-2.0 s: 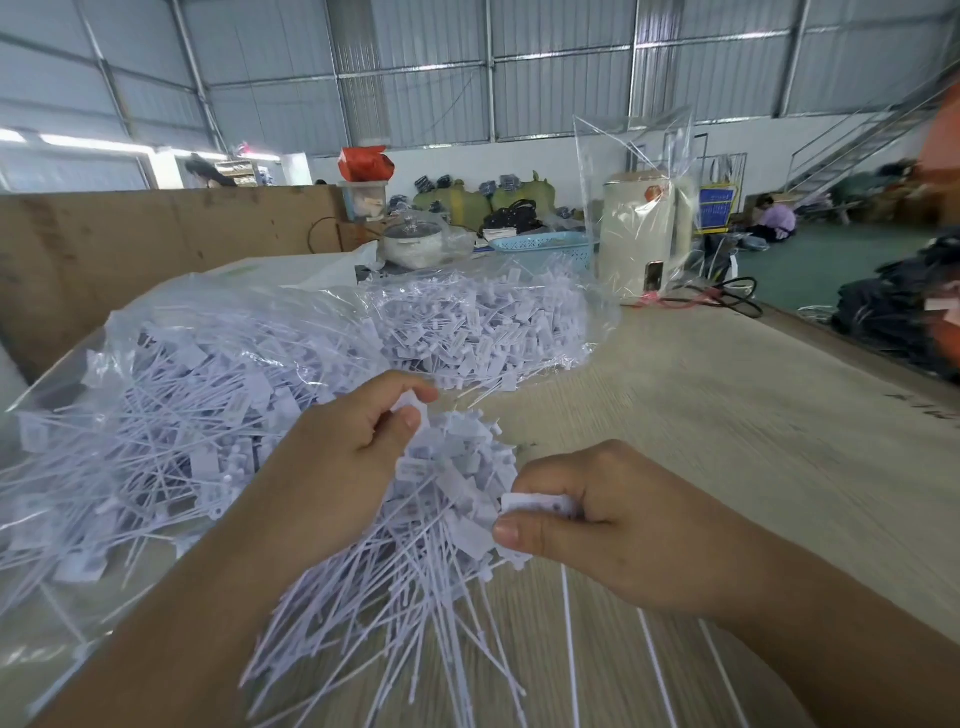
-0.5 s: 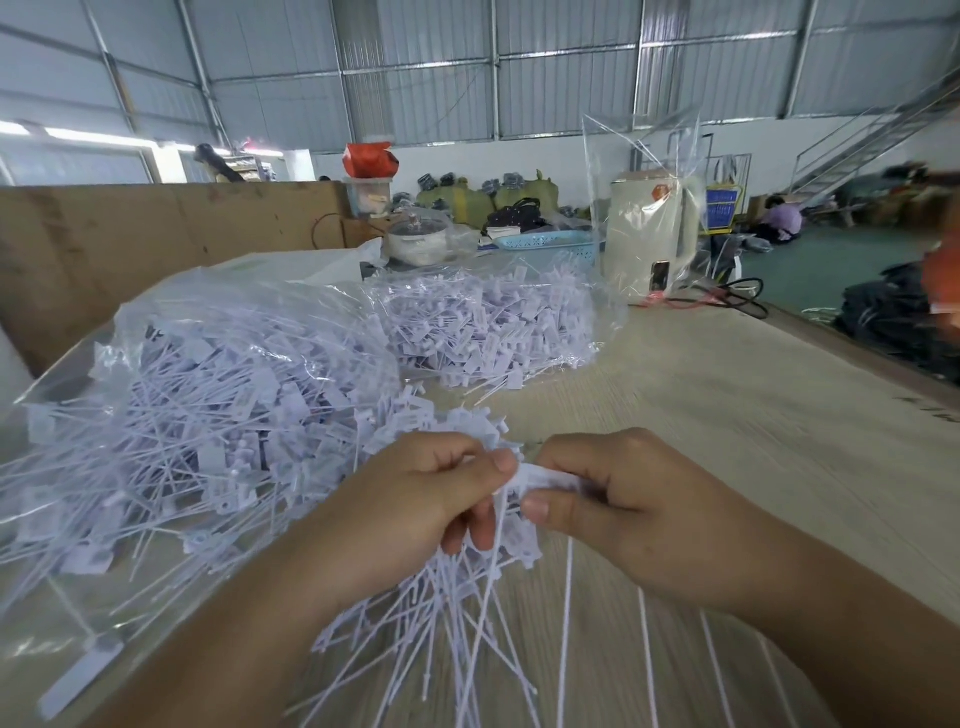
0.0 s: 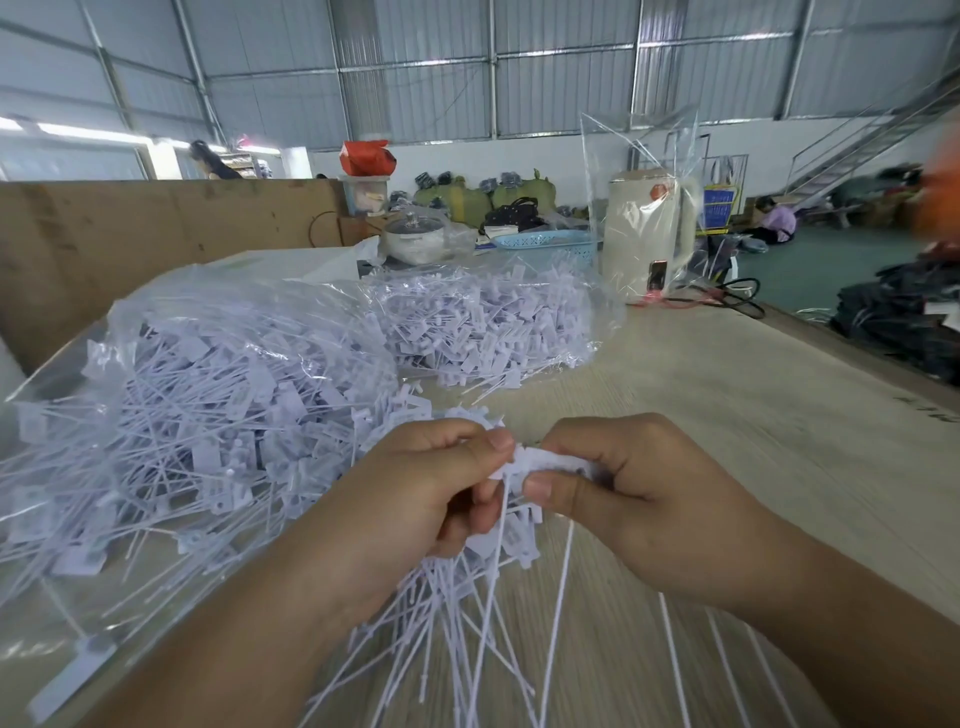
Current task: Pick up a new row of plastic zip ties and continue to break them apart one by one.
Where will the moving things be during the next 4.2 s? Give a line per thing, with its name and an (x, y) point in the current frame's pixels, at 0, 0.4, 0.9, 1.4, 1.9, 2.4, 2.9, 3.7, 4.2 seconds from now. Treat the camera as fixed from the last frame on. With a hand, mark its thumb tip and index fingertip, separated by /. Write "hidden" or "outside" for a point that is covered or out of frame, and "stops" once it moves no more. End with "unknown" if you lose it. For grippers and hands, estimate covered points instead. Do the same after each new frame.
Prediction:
row of white plastic zip ties: (549, 465) (561, 459) (559, 464) (554, 457) (550, 468) (554, 467) (553, 463) (585, 450) (567, 471)
white zip tie with tag: hidden hidden hidden hidden hidden (507, 469) (506, 462) (421, 408) hidden
left hand: (521, 444)/(488, 503) (534, 428)/(495, 484) (528, 425)/(497, 501) (525, 435)/(489, 479) (531, 456)/(497, 498) (524, 447)/(487, 498) (521, 435)/(491, 494) (434, 398)/(395, 456) (411, 393)/(372, 388)
right hand: (521, 475)/(562, 507) (523, 470)/(563, 506) (521, 475)/(578, 511) (539, 472)/(604, 504) (527, 480)/(546, 518) (526, 476)/(559, 513) (521, 468)/(590, 502) (555, 457)/(621, 482) (528, 479)/(585, 520)

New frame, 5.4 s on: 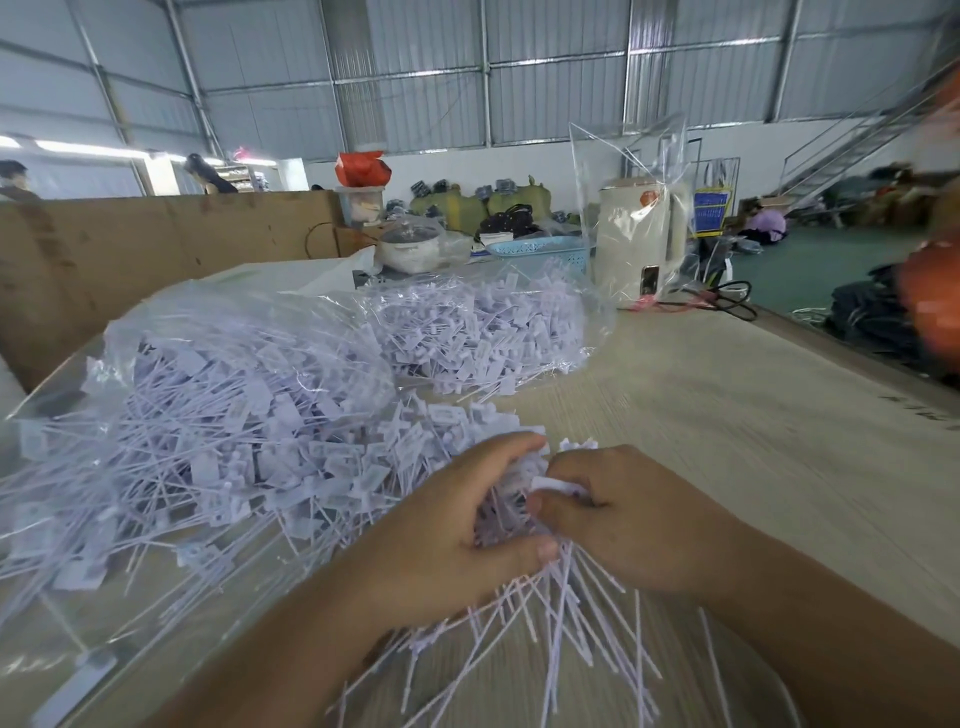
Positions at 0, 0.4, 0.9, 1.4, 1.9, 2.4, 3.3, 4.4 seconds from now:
row of white plastic zip ties: (559, 486) (555, 466) (537, 466) (542, 477) (543, 459) (541, 455) (542, 464) (541, 468)
left hand: (562, 542)/(555, 430) (563, 508)/(564, 450) (541, 494)/(536, 515) (514, 447)/(511, 502) (515, 435)/(509, 492) (507, 428)/(501, 488) (518, 437)/(499, 505) (517, 445)/(488, 512)
right hand: (533, 496)/(562, 525) (526, 474)/(556, 493) (533, 462)/(514, 442) (516, 491)/(538, 513) (513, 476)/(513, 499) (518, 468)/(530, 498) (512, 475)/(516, 493) (514, 476)/(503, 490)

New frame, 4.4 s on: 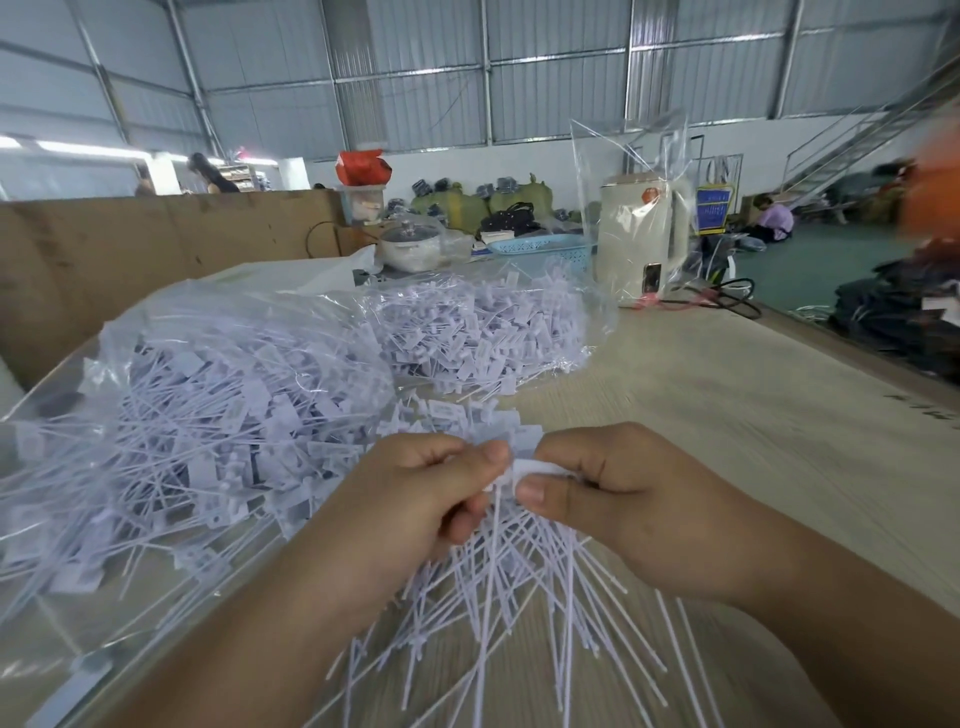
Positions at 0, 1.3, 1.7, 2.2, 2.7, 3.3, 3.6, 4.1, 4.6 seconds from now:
row of white plastic zip ties: (540, 470) (533, 475) (531, 473) (585, 438) (556, 477) (535, 477) (542, 481) (536, 458) (546, 465)
white zip tie with tag: hidden (483, 477) (481, 475) (385, 426) hidden hidden hidden hidden hidden
left hand: (515, 447)/(485, 515) (502, 459)/(463, 513) (505, 472)/(462, 506) (391, 395)/(357, 454) (408, 422)/(377, 369) (498, 443)/(493, 487) (516, 456)/(500, 523) (508, 434)/(488, 488) (519, 435)/(492, 503)
right hand: (513, 478)/(502, 492) (500, 494)/(546, 523) (496, 492)/(520, 505) (563, 450)/(604, 474) (525, 486)/(534, 464) (514, 494)/(524, 507) (508, 497)/(517, 507) (506, 467)/(527, 504) (521, 483)/(545, 518)

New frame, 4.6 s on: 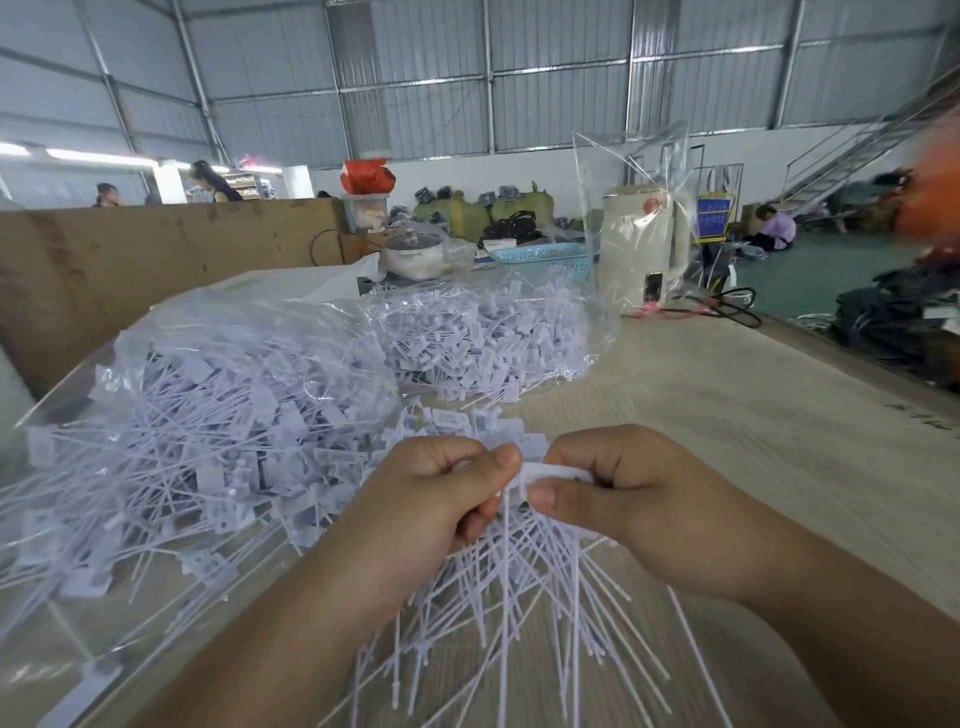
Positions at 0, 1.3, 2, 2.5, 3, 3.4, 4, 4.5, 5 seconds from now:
row of white plastic zip ties: (552, 474) (556, 473) (584, 445) (557, 489) (542, 484) stops
white zip tie with tag: hidden (506, 474) (460, 443) (414, 445) hidden hidden hidden hidden hidden
left hand: (526, 445)/(500, 512) (528, 466)/(486, 510) (474, 425)/(459, 485) (421, 454)/(400, 482) (487, 441)/(477, 454) (511, 454)/(510, 499) (501, 456)/(477, 511) (500, 469)/(464, 497) (500, 469)/(460, 497)
right hand: (528, 492)/(551, 527) (534, 485)/(539, 501) (554, 453)/(605, 482) (529, 498)/(540, 485) (533, 499)/(537, 471) (517, 515)/(516, 514) (508, 502)/(494, 511) (514, 493)/(508, 515) (513, 492)/(553, 517)

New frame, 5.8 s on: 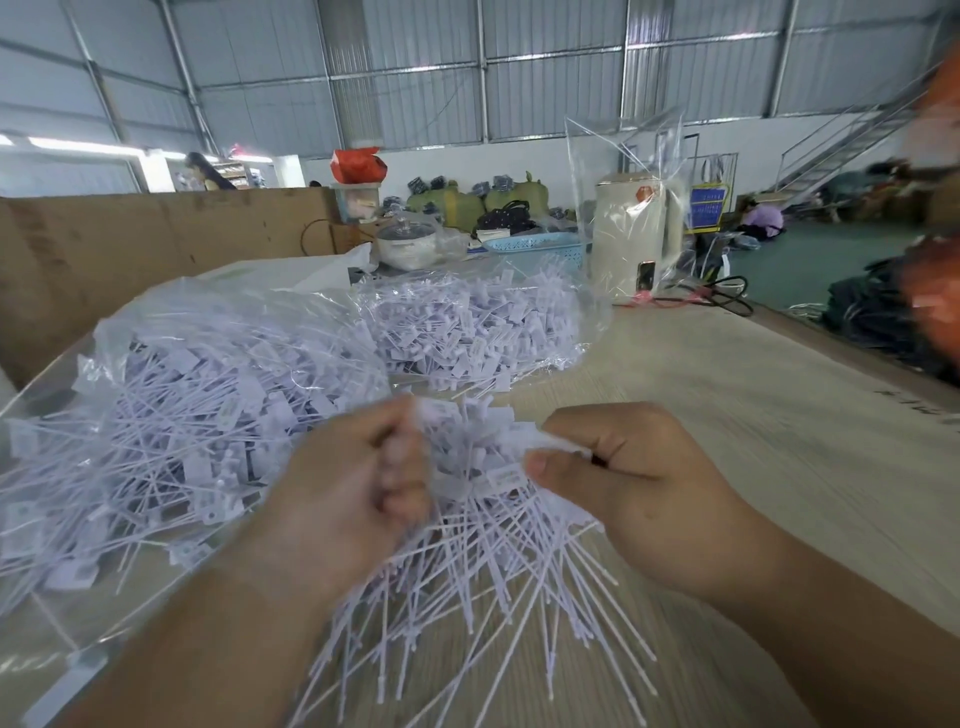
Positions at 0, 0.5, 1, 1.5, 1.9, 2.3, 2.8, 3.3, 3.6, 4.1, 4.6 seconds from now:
row of white plastic zip ties: (552, 443) (575, 418) (590, 428) (575, 427) hidden hidden hidden hidden hidden hidden hidden
bunch of white zip ties: (498, 513) (498, 513) (498, 513) (498, 513) (524, 507) (521, 492) (515, 485) (508, 478) (503, 474) (520, 468) (530, 461)
left hand: (422, 398)/(403, 426) (408, 397)/(368, 458) (428, 420)/(393, 405) (588, 525)/(538, 516) (512, 472)/(498, 499) (522, 462)/(510, 490) (514, 463)/(514, 479) (505, 443)/(503, 462) (497, 441)/(487, 467) (508, 444)/(499, 461) (526, 459)/(512, 464)
right hand: (520, 442)/(592, 485) (541, 426)/(590, 474) (571, 449)/(583, 442) (550, 434)/(600, 463) (567, 504)/(549, 447) (568, 445)/(576, 447) (555, 423)/(564, 411) (562, 439)/(566, 414) (534, 473)/(540, 420) (609, 397)/(601, 374) (658, 332)/(660, 326)

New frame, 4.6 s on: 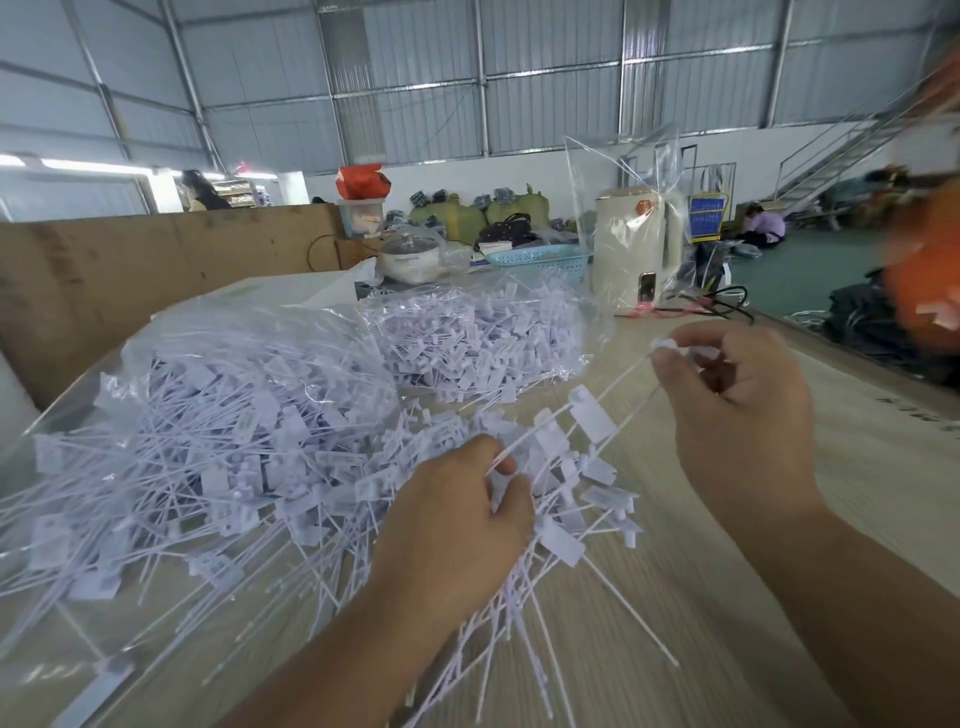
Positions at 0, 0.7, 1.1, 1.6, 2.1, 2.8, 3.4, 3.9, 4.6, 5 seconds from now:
bunch of white zip ties: (540, 473) (535, 457) (528, 479) (501, 476) (525, 495) (516, 459) (503, 447) (503, 461) (523, 415) (525, 334)
left hand: (534, 471)/(521, 476) (526, 450)/(490, 499) (538, 457)/(505, 511) (500, 434)/(477, 475) (537, 504)/(491, 517) (495, 468)/(498, 435) (516, 468)/(501, 466) (503, 485)/(484, 483) (517, 429)/(516, 406) (520, 366)/(517, 353)
right hand: (660, 346)/(662, 340) (623, 364)/(599, 370) (572, 398)/(542, 445) (551, 522)/(519, 438) (568, 491)/(562, 498) (563, 454)/(563, 386) (549, 518)/(563, 521) (535, 478)/(535, 476) (556, 439)/(576, 375) (546, 419)/(598, 370)

